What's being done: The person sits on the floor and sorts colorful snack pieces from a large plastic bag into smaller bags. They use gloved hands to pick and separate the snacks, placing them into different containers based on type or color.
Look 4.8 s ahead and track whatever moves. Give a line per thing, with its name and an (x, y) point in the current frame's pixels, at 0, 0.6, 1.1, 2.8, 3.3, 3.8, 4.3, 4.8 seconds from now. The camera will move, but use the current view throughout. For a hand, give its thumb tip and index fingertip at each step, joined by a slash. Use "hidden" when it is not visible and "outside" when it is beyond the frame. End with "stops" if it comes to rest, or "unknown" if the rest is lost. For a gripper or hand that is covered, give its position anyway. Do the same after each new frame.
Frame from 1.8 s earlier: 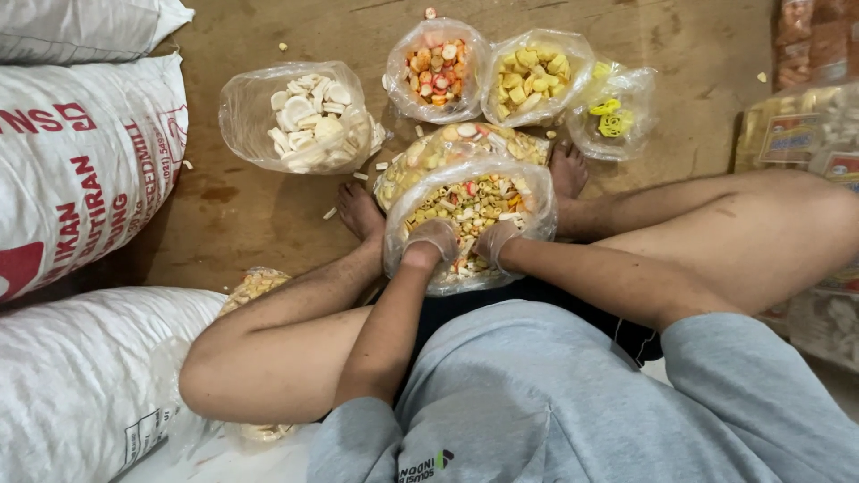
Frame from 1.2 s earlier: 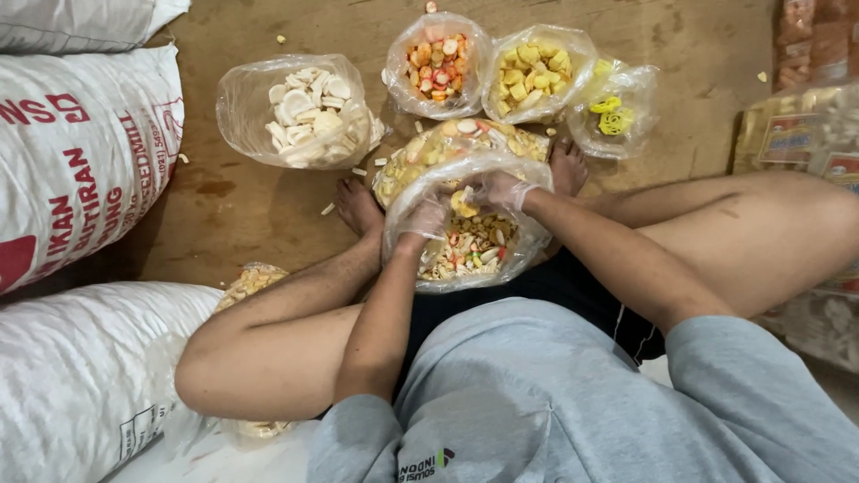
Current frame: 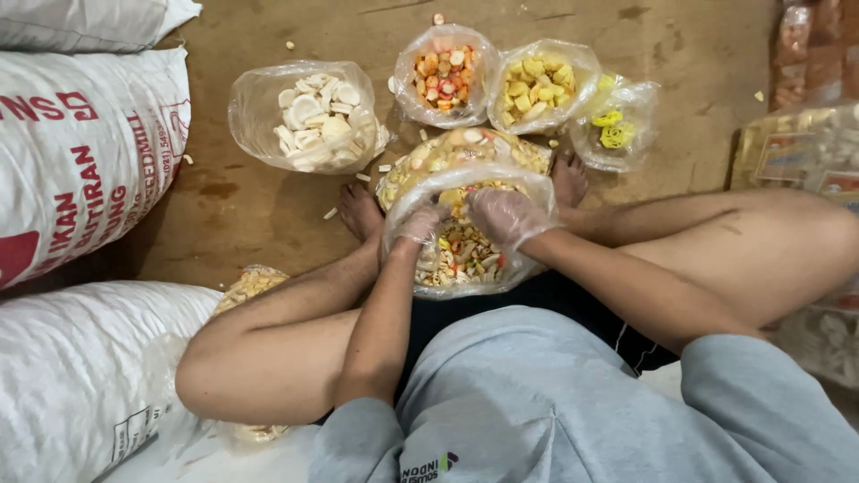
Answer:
large clear bag of mixed snacks: (468, 231) (468, 231) (468, 231) (478, 197) (479, 186) (470, 194) stops
left hand: (420, 208)/(429, 199) (454, 215)/(452, 216) (472, 155)/(443, 126) (421, 143)/(415, 151) (415, 139)/(406, 141) (420, 152)/(415, 150) (436, 192)/(432, 198) (442, 234)/(442, 234)
right hand: (483, 188)/(486, 185) (346, 129)/(338, 109) (460, 160)/(449, 126) (514, 131)/(531, 150) (525, 111)/(524, 129) (471, 159)/(476, 145) (504, 190)/(507, 193) (498, 195)/(502, 203)

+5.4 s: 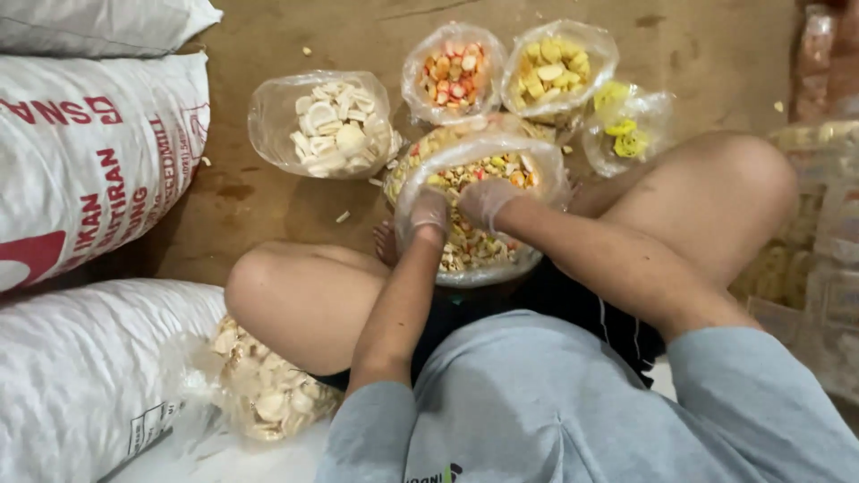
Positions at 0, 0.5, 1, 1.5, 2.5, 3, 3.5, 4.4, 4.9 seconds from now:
round pale yellow cracker: hidden hidden hidden hidden (462, 197) (462, 186) (439, 186) (514, 116) hidden
round white cracker: hidden hidden hidden hidden hidden (495, 186) (443, 167) hidden hidden
left hand: (439, 198)/(438, 204) (439, 200)/(433, 199) (450, 200)/(443, 205) (477, 212)/(478, 216) (467, 210)/(457, 202) (452, 192)/(444, 181) (445, 192)/(439, 192) (489, 199)/(479, 183) (456, 222)/(450, 205)
right hand: (480, 200)/(486, 207) (502, 192)/(509, 200) (479, 208)/(488, 216) (483, 206)/(498, 202) (477, 208)/(479, 201) (499, 189)/(493, 167) (453, 164)/(450, 148) (518, 131)/(516, 113) (511, 135)/(519, 160)

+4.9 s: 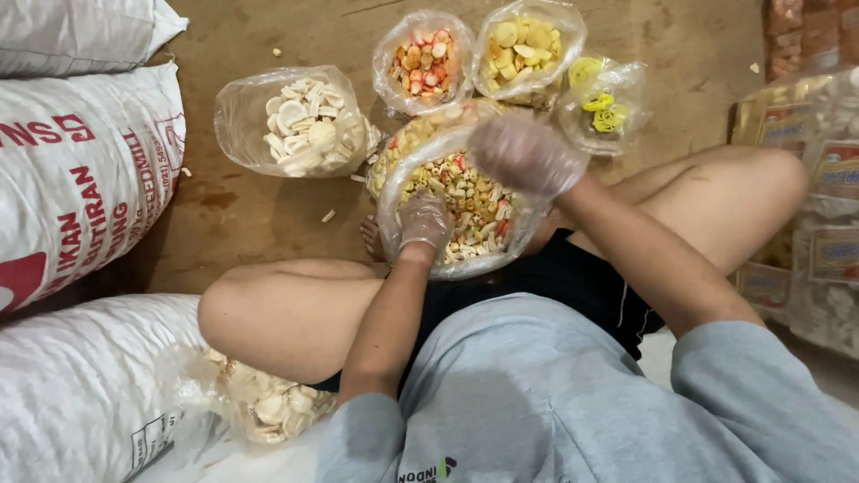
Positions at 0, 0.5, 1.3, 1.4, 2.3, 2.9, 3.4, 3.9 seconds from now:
flat yellow snack piece: hidden hidden hidden hidden (448, 186) (467, 166) (490, 140) hidden
left hand: (444, 217)/(437, 200) (441, 215)/(440, 209) (440, 214)/(443, 218) (439, 214)/(441, 221) (435, 183)/(430, 183) (457, 190)/(444, 182) (443, 183)/(441, 186) (429, 215)/(430, 207)
right hand: (486, 126)/(496, 150) (497, 177)/(500, 170) (489, 179)/(490, 177) (479, 189)/(473, 181) (464, 183)/(469, 179) (466, 182)/(464, 177) (491, 131)/(492, 129) (532, 57)/(533, 36)

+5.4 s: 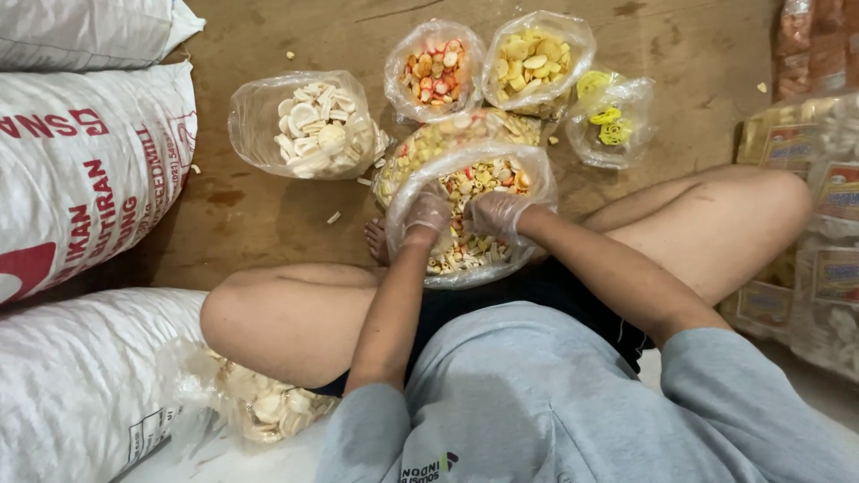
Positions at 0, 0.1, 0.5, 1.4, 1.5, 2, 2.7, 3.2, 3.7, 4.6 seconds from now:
small yellow snack piece: hidden hidden (469, 197) (509, 107) (532, 79) hidden hidden hidden hidden hidden
left hand: (446, 198)/(445, 202) (452, 192)/(453, 198) (461, 190)/(470, 181) (469, 205)/(462, 206) (455, 212)/(446, 207) (440, 221)/(439, 219) (444, 209)/(442, 208) (445, 192)/(442, 196) (441, 204)/(436, 193) (468, 180)/(487, 170)
right hand: (463, 230)/(477, 220) (468, 222)/(474, 216) (485, 207)/(487, 189) (498, 137)/(508, 116) (515, 98)/(525, 75) (505, 114)/(491, 92) (473, 233)/(472, 223) (473, 230)/(474, 227) (466, 222)/(462, 224) (480, 210)/(467, 222)

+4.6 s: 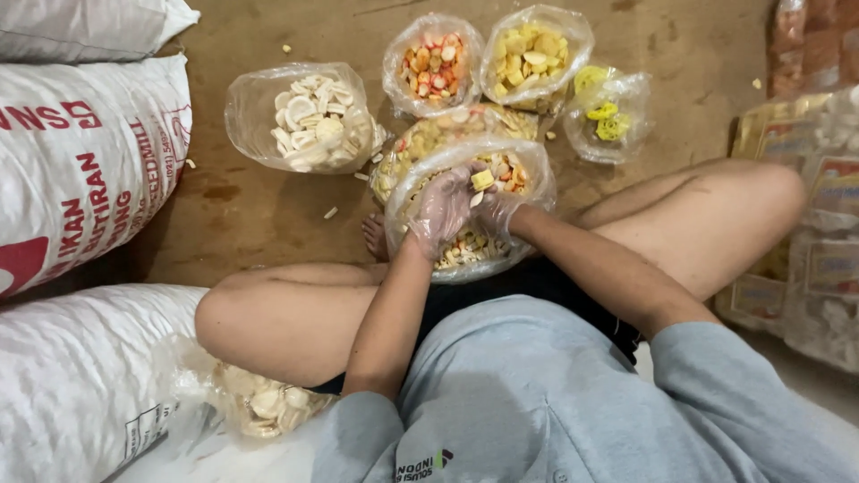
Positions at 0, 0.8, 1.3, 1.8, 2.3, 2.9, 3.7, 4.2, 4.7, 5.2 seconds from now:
square yellow snack piece: (482, 180) (468, 182) (460, 183) (510, 108) hidden hidden hidden hidden hidden hidden
small white snack disc: hidden (476, 202) (469, 204) (474, 209) (474, 204) (464, 171) hidden hidden hidden hidden
left hand: (467, 176)/(485, 166) (464, 172)/(474, 164) (430, 164)/(441, 148) (431, 166)/(477, 168) (428, 162)/(477, 161) (457, 181)/(463, 168) (407, 153)/(444, 155) (481, 193)/(483, 190) (447, 213)/(440, 216) (460, 217)/(458, 216)
right hand: (478, 206)/(465, 219) (488, 224)/(495, 217) (465, 192)/(463, 166) (506, 128)/(511, 102) (495, 153)/(491, 148) (463, 175)/(462, 167) (445, 180)/(443, 178) (506, 133)/(513, 130) (484, 168)/(483, 161) (483, 179)/(487, 183)

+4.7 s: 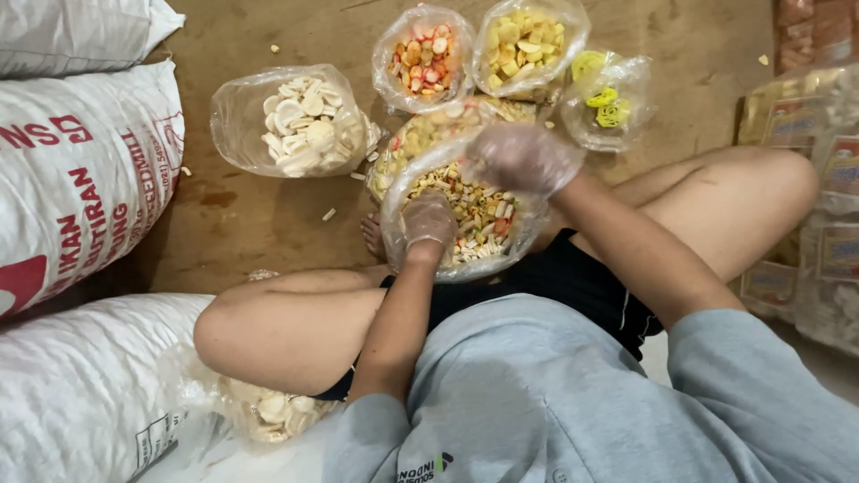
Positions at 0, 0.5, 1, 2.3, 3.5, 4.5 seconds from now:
left hand: (443, 210)/(437, 213) (457, 213)/(455, 212) (452, 193)/(451, 189) (450, 206)/(453, 218) (464, 193)/(464, 194) (431, 211)/(423, 207)
right hand: (478, 165)/(477, 157) (480, 173)/(484, 177) (480, 179)/(485, 176) (540, 64)/(542, 68) (499, 120)/(498, 130) (455, 187)/(469, 189)

